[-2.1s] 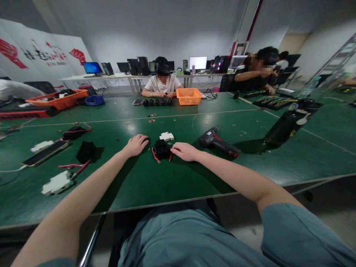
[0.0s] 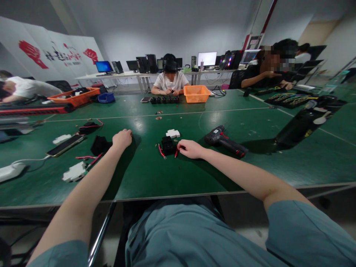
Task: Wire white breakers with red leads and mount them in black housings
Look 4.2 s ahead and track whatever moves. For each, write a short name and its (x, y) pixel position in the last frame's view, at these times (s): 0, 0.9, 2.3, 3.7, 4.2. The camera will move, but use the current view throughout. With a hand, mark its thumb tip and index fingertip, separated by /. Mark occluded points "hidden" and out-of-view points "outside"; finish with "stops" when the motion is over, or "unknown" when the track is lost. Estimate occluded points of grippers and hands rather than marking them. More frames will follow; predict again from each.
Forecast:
left hand: (131, 135)/(132, 134) (137, 135)/(137, 135) stops

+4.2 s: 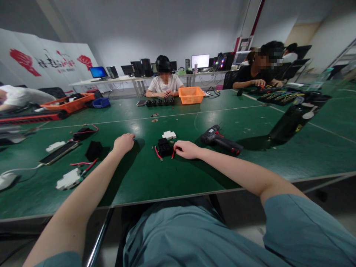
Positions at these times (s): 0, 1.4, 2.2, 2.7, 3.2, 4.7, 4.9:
black plastic housing: (165, 148) (165, 148) (170, 146) (180, 132) (181, 137) (186, 134) (186, 134)
red lead wire: (173, 154) (173, 154) (177, 148) (180, 144) stops
left hand: (133, 139)/(135, 138) (139, 140)/(137, 137) (157, 146)/(161, 141) (159, 148)/(159, 147) stops
right hand: (177, 151)/(176, 152) (177, 151)/(176, 152) (171, 154)/(170, 150) (182, 137)/(181, 129) (180, 142)/(178, 136) (177, 149)/(174, 147) (177, 150)/(174, 147)

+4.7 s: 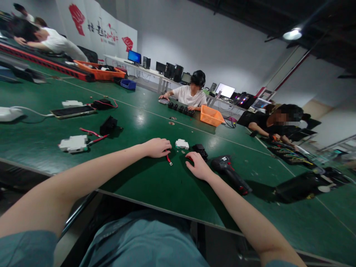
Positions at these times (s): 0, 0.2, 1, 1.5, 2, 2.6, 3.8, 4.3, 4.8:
red lead wire: (169, 159) (169, 159) (169, 159) (169, 159) (169, 159) (174, 154) (195, 155) hidden hidden
left hand: (170, 152)/(170, 150) (170, 152)/(171, 150) (170, 152)/(171, 150) (167, 149)/(171, 149) (169, 151)/(171, 150) (168, 152)/(173, 148) (170, 151)/(176, 147) (175, 148)/(174, 142) (173, 154)/(176, 146)
right hand: (187, 162)/(186, 158) (187, 162)/(186, 158) (185, 161)/(182, 159) (180, 155)/(179, 150) (181, 156)/(180, 148) (172, 167)/(169, 156) (198, 165)/(196, 166) (199, 160)/(198, 160) (198, 156)/(199, 155)

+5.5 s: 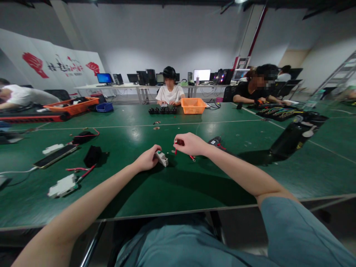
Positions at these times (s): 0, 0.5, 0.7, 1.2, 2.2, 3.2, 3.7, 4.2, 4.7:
white circuit breaker: (162, 158) (171, 159) (172, 161) (168, 159) (170, 154) (171, 151) (168, 145) (170, 154) (170, 156)
red lead wire: (176, 147) (174, 153) (166, 153) (154, 150) (154, 152) (158, 151) (159, 154) (160, 157) (161, 159)
left hand: (157, 159)/(162, 151) (167, 165)/(169, 155) (167, 163)/(168, 154) (161, 153)/(160, 152) (161, 153)/(160, 152) (162, 151)/(164, 150) (162, 152)/(164, 152) (162, 159)/(163, 157) (161, 162)/(163, 159)
right hand: (175, 145)/(177, 146) (171, 148)/(175, 150) (168, 152)/(168, 152) (164, 162)/(164, 148) (168, 156)/(168, 151) (170, 153)/(171, 149) (169, 153)/(168, 150) (169, 159)/(169, 155) (170, 161)/(168, 153)

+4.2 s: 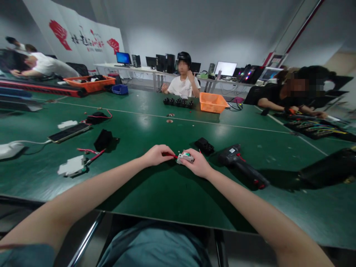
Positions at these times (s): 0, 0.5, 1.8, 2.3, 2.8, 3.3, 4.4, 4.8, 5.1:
black and red cordless drill: (242, 165) (242, 165) (242, 165) (242, 165) (242, 165) (242, 165) (242, 165) (237, 162) (235, 160)
right hand: (181, 160)/(181, 156) (182, 163)/(180, 153) (183, 160)/(183, 155) (183, 163)/(182, 157) (183, 162)/(181, 154) (185, 164)/(181, 159) (204, 153)/(201, 142) (235, 168)/(239, 162) (231, 162)/(238, 166)

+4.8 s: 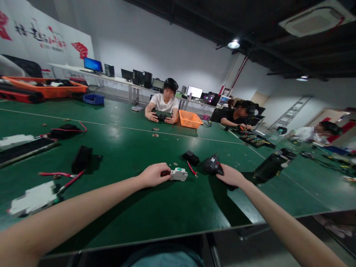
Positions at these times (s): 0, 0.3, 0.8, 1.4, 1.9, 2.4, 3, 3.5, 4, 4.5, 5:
red lead wire: (192, 169) (192, 169) (192, 169) (192, 169) (192, 169) (192, 169) (192, 169) (192, 169) (192, 169) (201, 167) (200, 172)
black and red cordless drill: (218, 169) (217, 168) (233, 168) (217, 186) (216, 190) (216, 188) (231, 173) (223, 173) stops
right hand: (217, 174)/(218, 169) (213, 170)/(218, 172) (228, 165)/(221, 169) (213, 182)/(206, 190) (210, 189)/(205, 195) (209, 186)/(204, 193) (224, 175)/(216, 172) (216, 174)/(223, 177) (210, 168)/(213, 165) (189, 166)/(191, 166) (189, 173)/(187, 169)

